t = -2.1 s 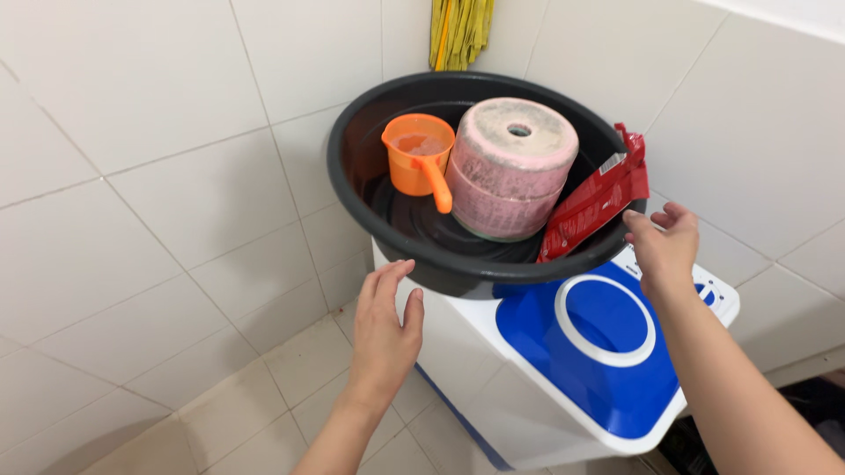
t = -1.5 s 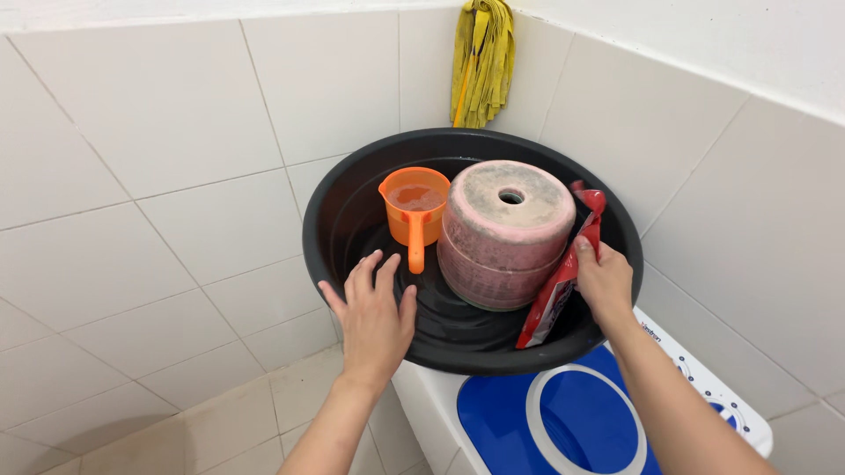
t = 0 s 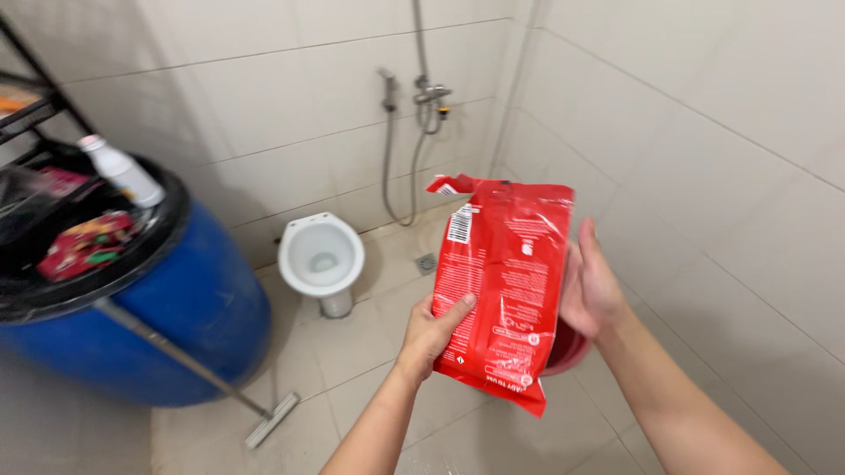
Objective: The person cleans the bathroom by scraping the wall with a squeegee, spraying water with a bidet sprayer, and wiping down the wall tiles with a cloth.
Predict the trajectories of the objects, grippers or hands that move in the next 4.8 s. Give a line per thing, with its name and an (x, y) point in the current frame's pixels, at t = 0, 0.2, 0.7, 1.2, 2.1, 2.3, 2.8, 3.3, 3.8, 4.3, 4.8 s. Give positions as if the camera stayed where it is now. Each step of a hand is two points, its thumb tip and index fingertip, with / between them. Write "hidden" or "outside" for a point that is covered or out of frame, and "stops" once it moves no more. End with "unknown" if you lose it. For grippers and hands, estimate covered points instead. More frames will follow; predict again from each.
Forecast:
red detergent pouch: (502, 288) (423, 254) (422, 199) (387, 163) (377, 142) (381, 144) (381, 159) (366, 193) (383, 202) (384, 222) (385, 231)
left hand: (471, 295)/(470, 293) (405, 266)/(409, 268) (384, 218)/(366, 226) (315, 169)/(320, 173) (316, 151)/(315, 151) (320, 154)/(318, 154) (317, 172)/(316, 172) (305, 220)/(303, 220) (316, 226)/(316, 226) (311, 240)/(310, 238) (313, 252)/(314, 249)
right hand: (590, 226)/(531, 231) (541, 284)/(474, 283) (451, 212)/(445, 213) (410, 157)/(408, 148) (393, 138)/(397, 133) (398, 139)/(400, 134) (405, 152)/(405, 143) (395, 181)/(392, 174) (407, 193)/(405, 181) (405, 219)/(407, 203) (407, 233)/(408, 219)

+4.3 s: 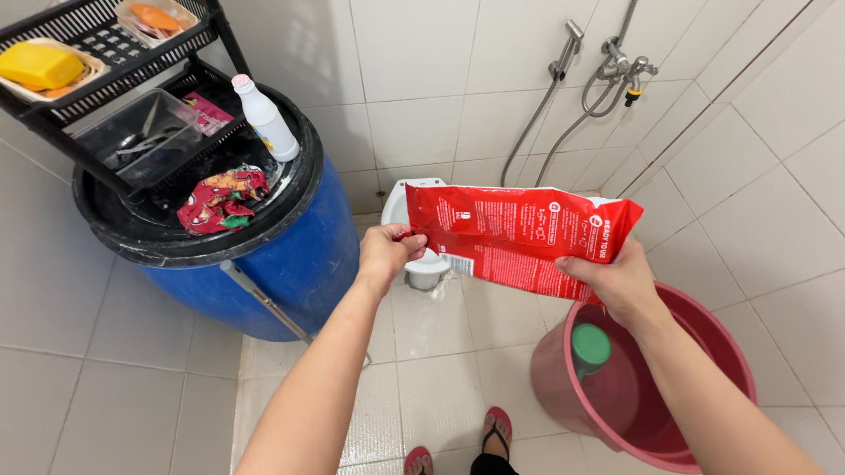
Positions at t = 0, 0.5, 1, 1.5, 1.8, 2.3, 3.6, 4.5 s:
red detergent pouch: (518, 237) (516, 252) (512, 258) (515, 265) (519, 267) (573, 306) hidden hidden
left hand: (423, 238)/(421, 232) (422, 251)/(422, 245) (425, 254)/(425, 246) (429, 251)/(430, 246) (434, 250)/(434, 244) (541, 250)/(547, 251) outside outside
right hand: (562, 258)/(567, 234) (560, 280)/(563, 258) (560, 289)/(567, 269) (561, 298)/(570, 276) (564, 304)/(571, 288) (606, 357)/(609, 343) unknown

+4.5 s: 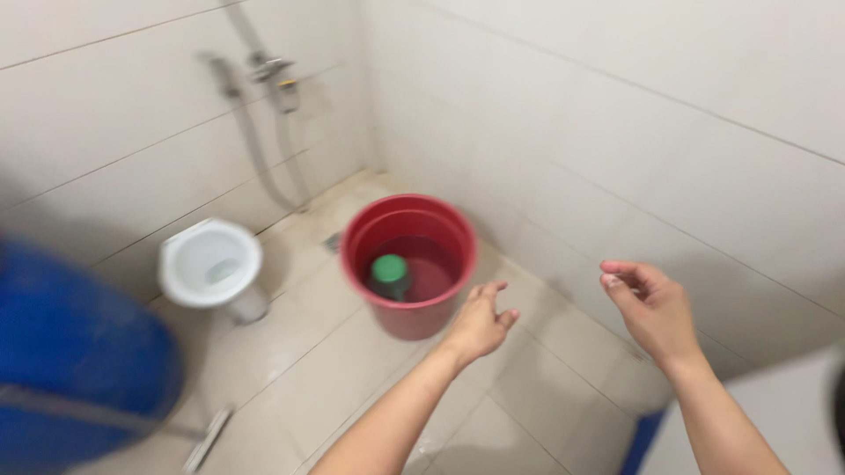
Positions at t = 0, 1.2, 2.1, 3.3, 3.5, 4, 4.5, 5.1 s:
long-handled grey squeegee brush: (92, 413) (92, 447) (291, 377) (322, 349) (345, 361) (312, 347) (368, 263) (283, 202)
left hand: (515, 312)/(502, 280) (13, 423)/outside (233, 421)/(218, 386) outside outside (244, 469)/(229, 460) (276, 321)/(271, 318) (255, 204)/(269, 213)
right hand: (608, 278)/(605, 267) (206, 345)/(211, 346) (275, 378)/(281, 381) (348, 359)/(346, 350) (383, 366)/(369, 354) (340, 352)/(332, 342) (392, 259)/(390, 260) (281, 185)/(272, 195)

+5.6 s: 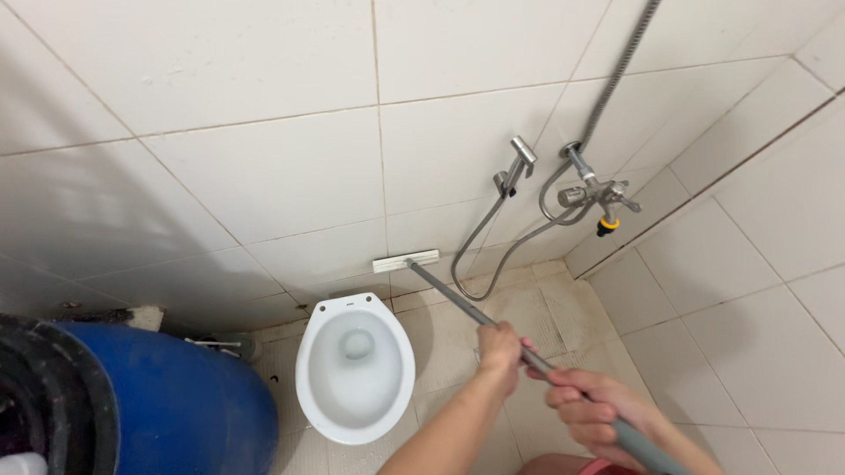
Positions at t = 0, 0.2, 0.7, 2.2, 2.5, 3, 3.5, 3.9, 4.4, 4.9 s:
long-handled grey squeegee brush: (502, 336) (507, 334) (522, 326) (491, 342) (476, 346) (496, 348) (516, 348) (503, 349) (489, 340) (474, 347)
left hand: (503, 322)/(510, 329) (494, 309)/(506, 318) (507, 302)/(520, 312) (498, 344)/(504, 348) (490, 349)/(494, 355) (506, 355)/(509, 356) (529, 354)/(532, 354) (506, 350)/(510, 350) (492, 342)/(499, 344) (477, 349)/(486, 353)
right hand: (559, 371)/(574, 390) (530, 345)/(544, 359) (540, 332)/(556, 343) (504, 351)/(507, 356) (489, 357)/(497, 365) (509, 369)/(512, 372) (533, 371)/(534, 374) (521, 367)/(521, 370) (514, 359)/(522, 360) (501, 367)/(503, 368)

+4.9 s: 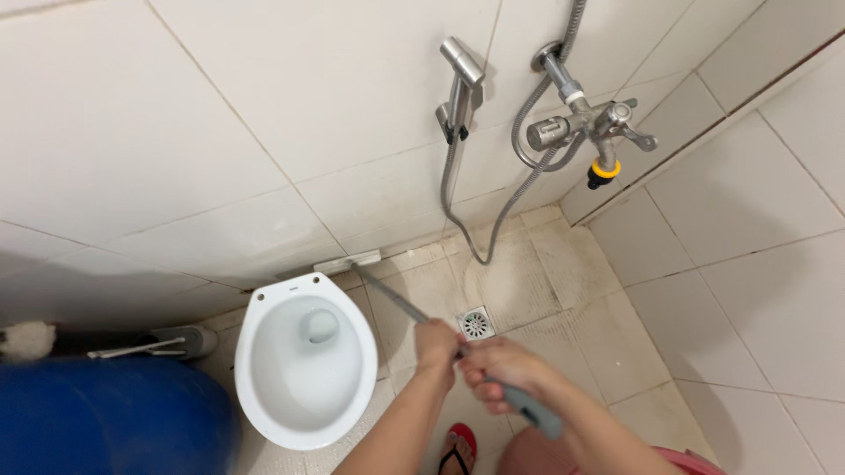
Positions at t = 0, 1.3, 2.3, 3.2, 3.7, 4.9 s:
long-handled grey squeegee brush: (436, 332) (449, 319) (399, 329) (477, 333) (533, 339) (591, 323)
left hand: (446, 327)/(457, 332) (462, 322)/(466, 321) (418, 325)/(426, 331) (493, 321)/(505, 328) (534, 323)/(544, 332) (530, 307)/(514, 313)
right hand: (463, 363)/(465, 363) (459, 338)/(468, 351) (421, 360)/(427, 365) (496, 385)/(506, 404) (568, 396)/(587, 413) (669, 361)/(637, 340)

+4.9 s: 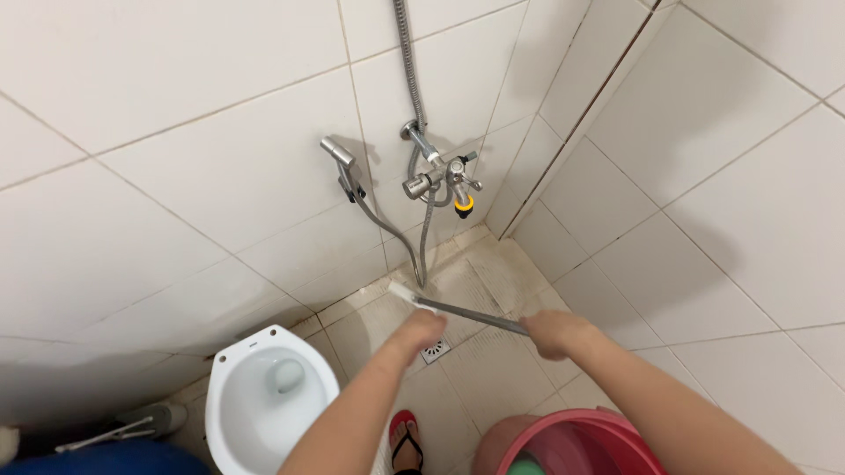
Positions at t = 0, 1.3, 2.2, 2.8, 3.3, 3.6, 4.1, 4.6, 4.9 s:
long-handled grey squeegee brush: (488, 319) (551, 234) (458, 274) (473, 248) (457, 247) (495, 223) (509, 213) (480, 236) (460, 256)
left hand: (445, 316)/(437, 323) (497, 269)/(500, 279) (477, 277)/(477, 280) (483, 259)/(482, 263) (469, 267)/(471, 263) (492, 227)/(502, 230) (501, 222)/(507, 226) (495, 243)/(498, 244) (479, 255)/(487, 258)
right hand: (546, 338)/(526, 326) (601, 224)/(604, 228) (486, 275)/(490, 273) (496, 244)/(505, 241) (489, 241)/(501, 236) (515, 226)/(523, 225) (519, 221)/(522, 218) (497, 242)/(502, 240) (494, 253)/(500, 251)

